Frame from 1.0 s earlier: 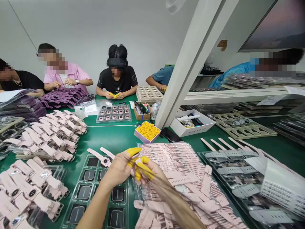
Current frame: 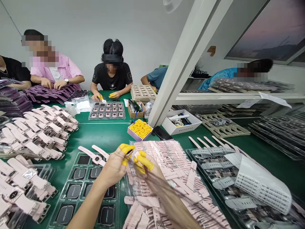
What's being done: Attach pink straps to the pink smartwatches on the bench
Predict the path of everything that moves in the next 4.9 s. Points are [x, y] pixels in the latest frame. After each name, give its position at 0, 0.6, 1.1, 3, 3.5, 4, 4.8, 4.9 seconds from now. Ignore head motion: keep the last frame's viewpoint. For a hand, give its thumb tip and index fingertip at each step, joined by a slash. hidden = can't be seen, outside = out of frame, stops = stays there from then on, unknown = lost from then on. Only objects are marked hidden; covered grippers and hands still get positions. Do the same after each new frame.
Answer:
pink watch strap: [135, 158] [136, 159] [138, 165] hidden hidden hidden hidden hidden
left hand: [126, 158]/[137, 148] [128, 159]/[140, 148] [131, 163]/[139, 156] unknown

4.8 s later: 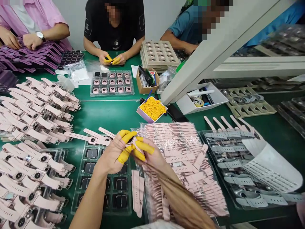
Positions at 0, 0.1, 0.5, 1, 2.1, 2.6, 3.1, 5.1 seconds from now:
pink smartwatch: [131, 139] [131, 140] [131, 142] [98, 129] [131, 139] [129, 141] [107, 143] hidden
pink watch strap: [137, 146] [138, 147] [138, 148] [116, 139] [135, 145] [134, 147] [122, 148] hidden
left hand: [129, 145]/[139, 134] [131, 146]/[138, 135] [131, 147]/[138, 136] [105, 128]/[101, 128] [131, 143]/[138, 135] [129, 146]/[136, 138] [102, 145]/[103, 145] [108, 144]/[110, 141]
right hand: [135, 142]/[134, 147] [135, 142]/[135, 148] [135, 142]/[134, 148] [130, 148]/[129, 156] [134, 140]/[135, 146] [131, 142]/[132, 148] [130, 152]/[132, 158] unknown

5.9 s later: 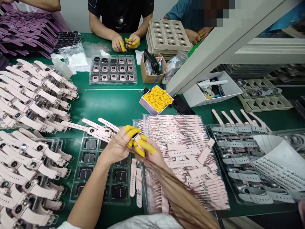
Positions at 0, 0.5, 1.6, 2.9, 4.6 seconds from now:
pink smartwatch: [134, 136] [134, 138] [135, 138] [103, 145] hidden
pink watch strap: [139, 142] [138, 143] [139, 144] [118, 149] hidden
left hand: [132, 140]/[143, 130] [133, 142]/[141, 133] [130, 140]/[144, 131] [88, 146]/[94, 146] [126, 136]/[128, 129]
right hand: [138, 140]/[138, 145] [137, 139]/[135, 145] [136, 141]/[135, 147] [122, 151]/[122, 150] [135, 139]/[132, 144]

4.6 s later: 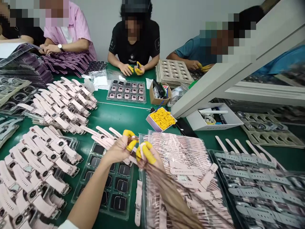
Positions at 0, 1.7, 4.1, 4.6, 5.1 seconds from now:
pink smartwatch: [133, 139] [116, 127] [98, 147] hidden hidden
pink watch strap: [142, 149] [130, 142] [109, 155] hidden hidden
pink watch strap: [138, 202] [138, 202] [138, 202] [140, 203] [140, 173]
left hand: [135, 143]/[137, 138] [123, 128]/[120, 129] [87, 144]/[93, 144] [124, 178]/[127, 174] [124, 171]/[129, 168]

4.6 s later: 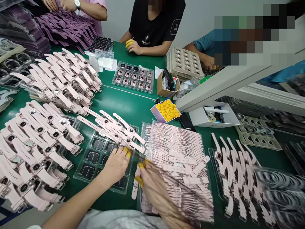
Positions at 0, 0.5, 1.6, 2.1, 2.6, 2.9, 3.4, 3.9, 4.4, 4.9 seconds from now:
pink smartwatch: hidden [131, 150] [144, 134] [144, 132] [120, 109] [145, 134] [147, 134] [147, 135] [144, 136] [120, 139]
pink watch strap: [136, 183] [142, 157] [146, 140] [149, 140] [132, 130] [146, 140] [148, 140] [150, 142] [147, 143] [132, 151]
left hand: [126, 161]/[128, 158] [128, 155]/[133, 152] [142, 138]/[151, 136] [143, 138]/[150, 134] [128, 113]/[124, 109] [141, 137]/[154, 133] [143, 138]/[155, 132] [147, 139]/[156, 139] [143, 142]/[151, 136] [105, 140]/[114, 138]
right hand: [142, 175]/[137, 168] [142, 163]/[141, 162] [150, 138]/[147, 144] [151, 136]/[146, 140] [142, 138]/[140, 145] [146, 139]/[141, 144] [150, 136]/[147, 141] [151, 136]/[151, 144] [146, 137]/[145, 143] [141, 155]/[141, 161]

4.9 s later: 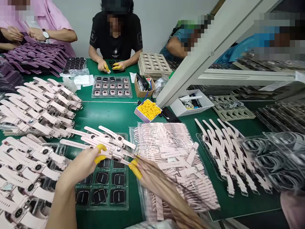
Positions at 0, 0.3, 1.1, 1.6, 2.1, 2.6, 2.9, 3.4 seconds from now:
pink smartwatch: [107, 154] [115, 164] [120, 163] [120, 163] hidden hidden hidden hidden
pink smartwatch: hidden hidden hidden [105, 153] [128, 146] [130, 144] stops
pink watch strap: [122, 162] [126, 170] [131, 170] [131, 170] hidden hidden hidden hidden
pink watch strap: hidden hidden hidden [168, 147] [130, 151] [133, 149] [135, 148] [136, 148]
left hand: [93, 158]/[103, 153] [97, 161]/[104, 161] [101, 169]/[104, 166] [105, 159]/[105, 151] [124, 150]/[135, 141] [126, 147]/[136, 138] [129, 146]/[138, 138] [131, 148]/[137, 144]
right hand: [130, 165]/[132, 170] [129, 173]/[132, 176] [168, 152]/[165, 145] [167, 149]/[169, 147] [128, 154]/[127, 157] [133, 149]/[132, 153] [134, 147]/[133, 151] [134, 144]/[135, 152]

